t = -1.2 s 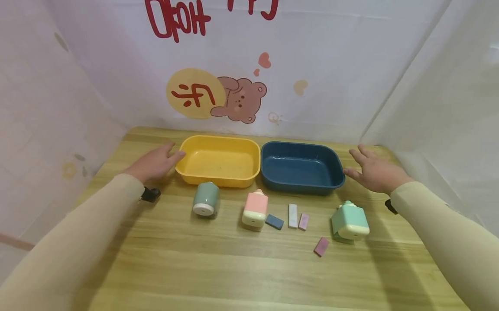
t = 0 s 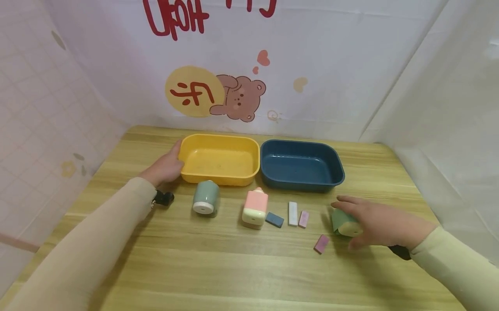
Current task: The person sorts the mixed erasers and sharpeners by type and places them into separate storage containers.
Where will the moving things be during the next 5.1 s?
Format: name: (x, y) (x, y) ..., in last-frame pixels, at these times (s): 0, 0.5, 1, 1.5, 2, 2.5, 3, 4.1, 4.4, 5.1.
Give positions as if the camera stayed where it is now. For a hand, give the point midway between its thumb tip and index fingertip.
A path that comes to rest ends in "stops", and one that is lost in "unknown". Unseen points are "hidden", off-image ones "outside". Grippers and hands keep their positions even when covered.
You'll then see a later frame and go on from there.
mint and cream boxy pencil sharpener: (346, 221) (344, 221) (344, 219) (333, 200) (302, 173) (275, 154) (249, 151) (238, 159) (239, 161) (236, 157)
right hand: (341, 229) (341, 226) (342, 222) (333, 204) (301, 174) (271, 156) (244, 152) (234, 159) (234, 161) (231, 158)

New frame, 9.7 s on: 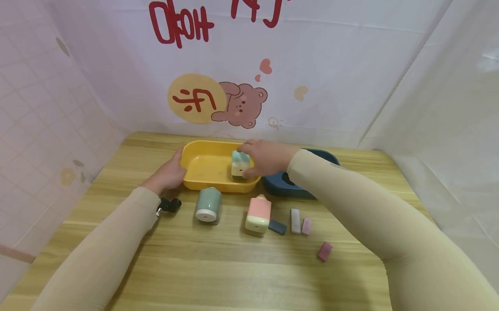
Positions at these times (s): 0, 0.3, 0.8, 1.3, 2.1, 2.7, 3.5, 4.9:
pink and cream boxy pencil sharpener: (258, 214) (258, 214) (258, 214) (258, 214) (255, 217) (254, 217) (254, 218) (250, 208)
right hand: (240, 163) (243, 170) (244, 188) (247, 207) (251, 222) (253, 224) (252, 223) (248, 211)

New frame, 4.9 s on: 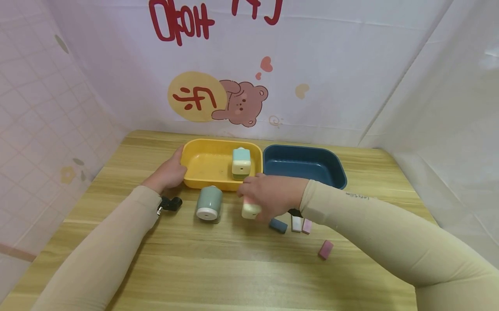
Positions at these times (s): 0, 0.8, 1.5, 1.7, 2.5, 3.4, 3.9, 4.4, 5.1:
pink and cream boxy pencil sharpener: (251, 206) (247, 202) (231, 180) (228, 175) (216, 163) stops
right hand: (249, 210) (243, 207) (227, 183) (223, 178) (212, 163) (207, 166) stops

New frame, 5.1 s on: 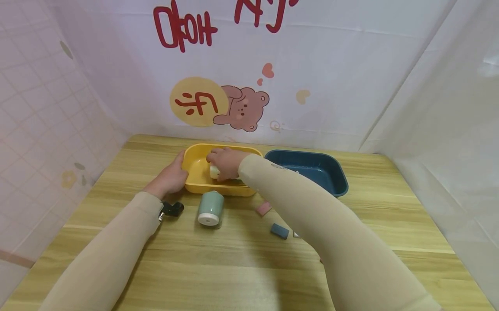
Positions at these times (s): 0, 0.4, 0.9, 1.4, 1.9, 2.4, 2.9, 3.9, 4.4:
right hand: (211, 172) (212, 171) (213, 171) (213, 171) (213, 171) (213, 171) (213, 171) (212, 167) (204, 160)

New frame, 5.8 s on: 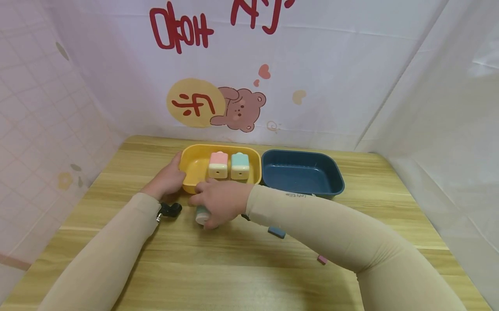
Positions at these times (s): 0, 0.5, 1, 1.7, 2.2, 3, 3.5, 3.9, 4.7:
gray-green round pencil sharpener: (203, 215) (204, 216) (203, 218) (203, 219) (203, 220) (204, 223) (199, 223) (195, 212) (193, 168)
right hand: (196, 218) (200, 221) (201, 222) (201, 223) (201, 224) (201, 228) (196, 226) (192, 215) (189, 168)

